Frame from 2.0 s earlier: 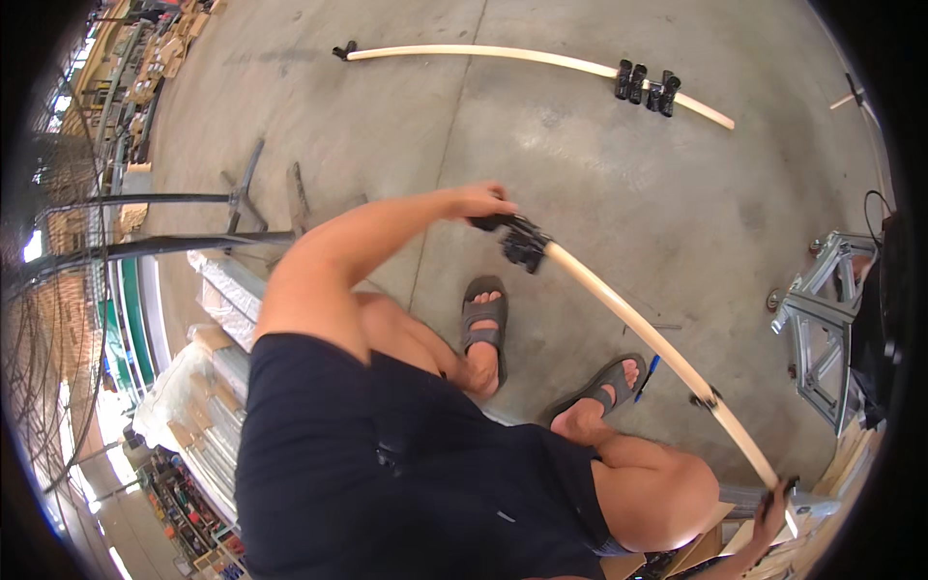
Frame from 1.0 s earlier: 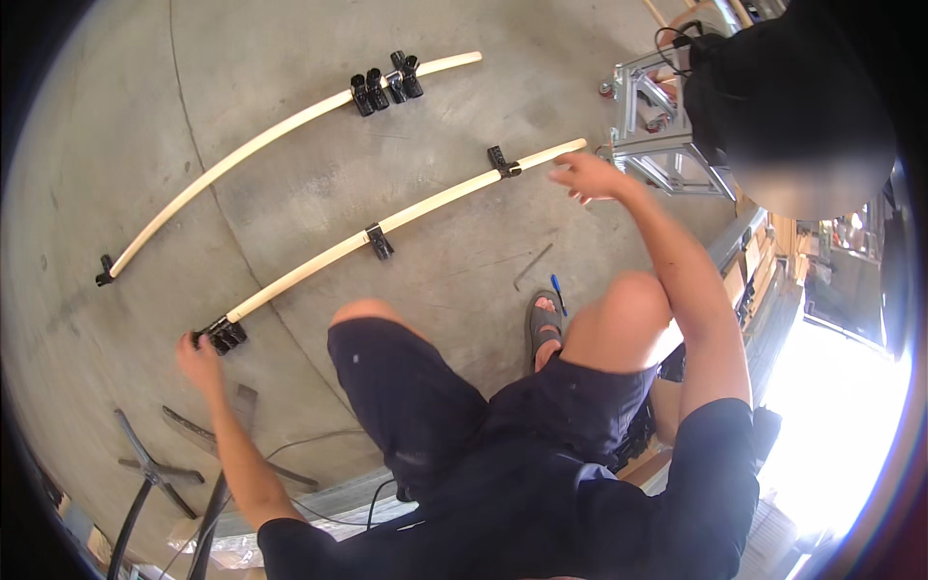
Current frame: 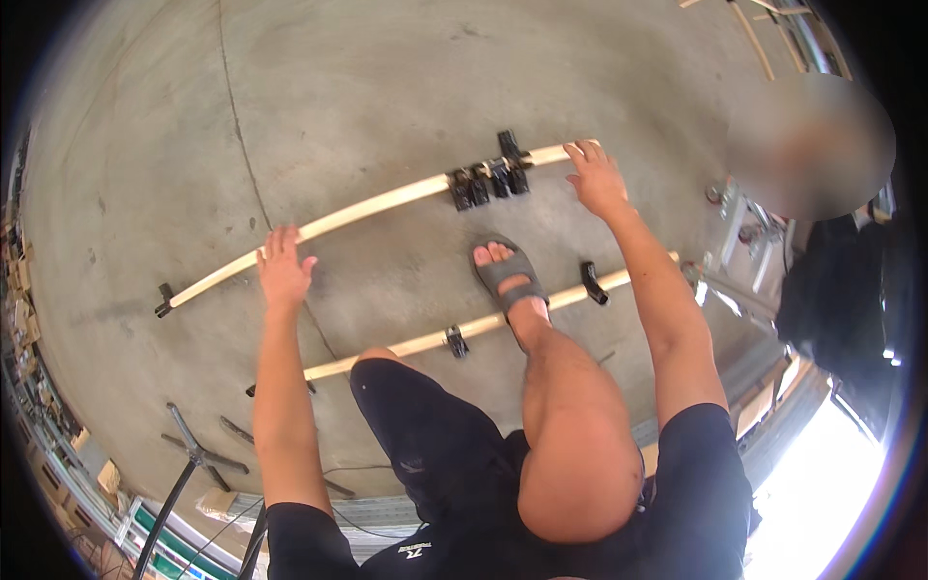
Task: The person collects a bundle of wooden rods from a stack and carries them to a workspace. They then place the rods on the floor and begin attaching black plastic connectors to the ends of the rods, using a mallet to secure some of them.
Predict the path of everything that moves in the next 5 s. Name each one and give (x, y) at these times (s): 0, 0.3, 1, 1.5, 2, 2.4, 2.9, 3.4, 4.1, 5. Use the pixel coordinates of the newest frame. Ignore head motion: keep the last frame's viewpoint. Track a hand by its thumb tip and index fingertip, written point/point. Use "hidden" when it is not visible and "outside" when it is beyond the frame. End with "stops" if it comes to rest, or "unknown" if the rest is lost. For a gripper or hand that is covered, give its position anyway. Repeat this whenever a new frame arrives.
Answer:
wooden rod with clustered black connectors: (380, 204) (364, 174) outside outside hidden hidden hidden hidden hidden hidden
left hand: (309, 257)/(294, 232) (307, 242)/(303, 229) (276, 112)/(274, 97) (284, 28)/(285, 23) (303, 59)/(299, 49) (119, 259)/(132, 292) unknown
right hand: (571, 178)/(569, 150) (566, 167)/(562, 149) (590, 42)/(582, 30) outside outside (635, 144)/(637, 161) outside outside/(504, 29) unknown

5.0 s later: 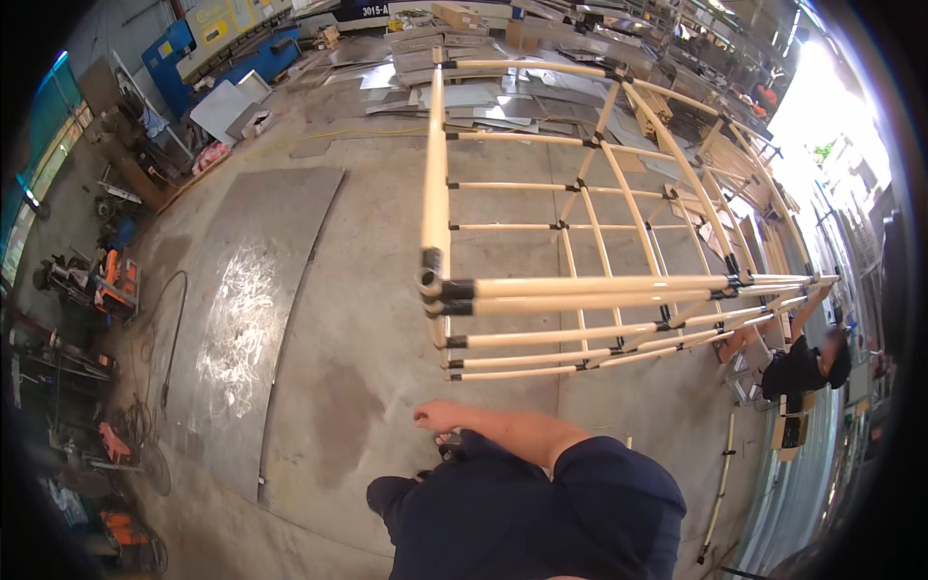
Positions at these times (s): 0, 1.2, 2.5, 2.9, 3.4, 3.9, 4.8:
left hand: (395, 529)/(400, 530) (272, 293)/(275, 305) (454, 61)/(450, 81) (454, 61)/(460, 86) (406, 134)/(404, 142) (410, 123)/(407, 129) (404, 131)/(400, 134)
right hand: (418, 425)/(417, 420) (431, 87)/(453, 75) (430, 83)/(442, 78) (425, 59)/(440, 48) (436, 76)/(450, 75) (430, 75)/(440, 80) (449, 77)/(456, 87)

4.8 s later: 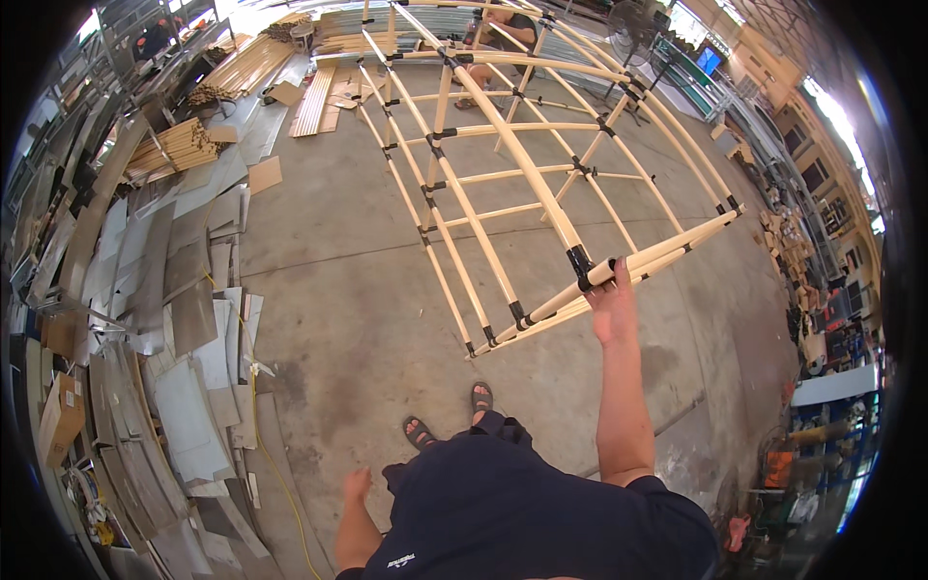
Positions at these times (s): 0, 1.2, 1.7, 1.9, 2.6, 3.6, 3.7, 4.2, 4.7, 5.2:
left hand: (367, 469)/(369, 475) (361, 455)/(363, 463) (424, 429)/(418, 437) (426, 435)/(423, 445) (385, 451)/(389, 462) (314, 356)/(313, 365) (291, 352)/(293, 359) (252, 295)/(276, 297) (203, 198)/(203, 209) (228, 177)/(230, 187)
right hand: (622, 261)/(603, 262) (640, 281)/(597, 272) (625, 286)/(584, 266) (611, 285)/(575, 266) (621, 276)/(599, 261) (476, 187)/(475, 176) (415, 161)/(414, 155) (339, 225)/(345, 225) (351, 195)/(353, 201) (341, 113)/(344, 116)

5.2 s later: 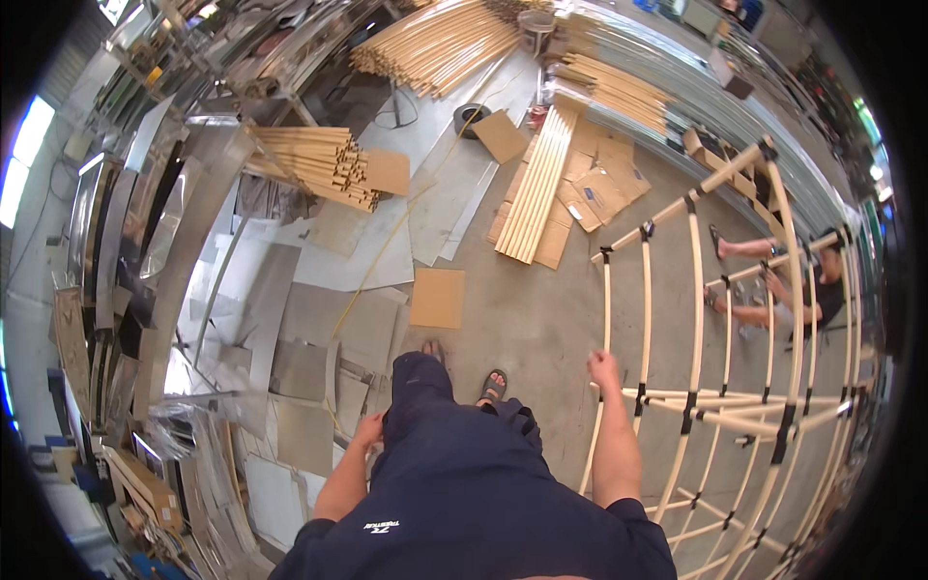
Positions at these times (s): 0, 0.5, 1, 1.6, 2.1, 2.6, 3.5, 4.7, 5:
left hand: (382, 417)/(384, 421) (359, 302)/(361, 306) (391, 220)/(386, 237) (384, 201)/(401, 230) (387, 175)/(382, 184) (402, 159)/(399, 165) (415, 152)/(410, 159) (468, 232)/(457, 239) (471, 234)/(461, 240)
right hand: (581, 356)/(582, 355) (536, 339)/(533, 344) (553, 284)/(552, 289) (545, 268)/(544, 275) (498, 244)/(502, 250) (476, 285)/(480, 294) (558, 285)/(561, 295) (796, 439)/(806, 453) (797, 431)/(807, 443)

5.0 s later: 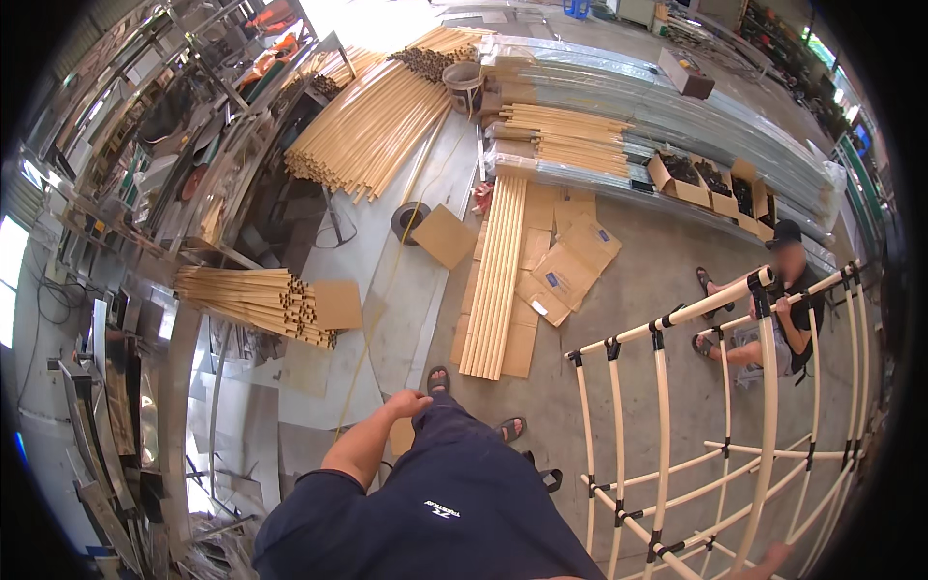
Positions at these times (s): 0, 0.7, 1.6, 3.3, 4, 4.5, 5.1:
left hand: (431, 401)/(424, 401) (353, 133)/(320, 118) (351, 116)/(324, 102) (397, 374)/(386, 382) (334, 255)/(338, 255) (344, 288)/(343, 297) (358, 202)/(359, 206)

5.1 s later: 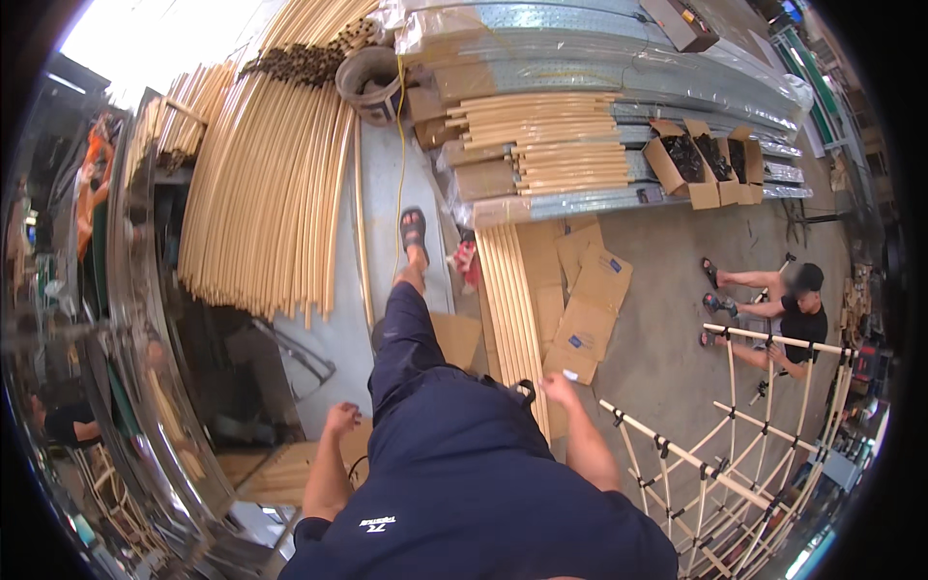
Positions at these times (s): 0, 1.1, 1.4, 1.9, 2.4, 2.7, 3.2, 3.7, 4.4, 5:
left hand: (355, 407)/(358, 407) outside outside outside outside outside outside outside outside outside
right hand: (536, 381)/(543, 382) (584, 67)/(589, 74) (577, 104)/(574, 113) (644, 111)/(641, 119) (736, 120)/(728, 124) outside outside outside outside outside

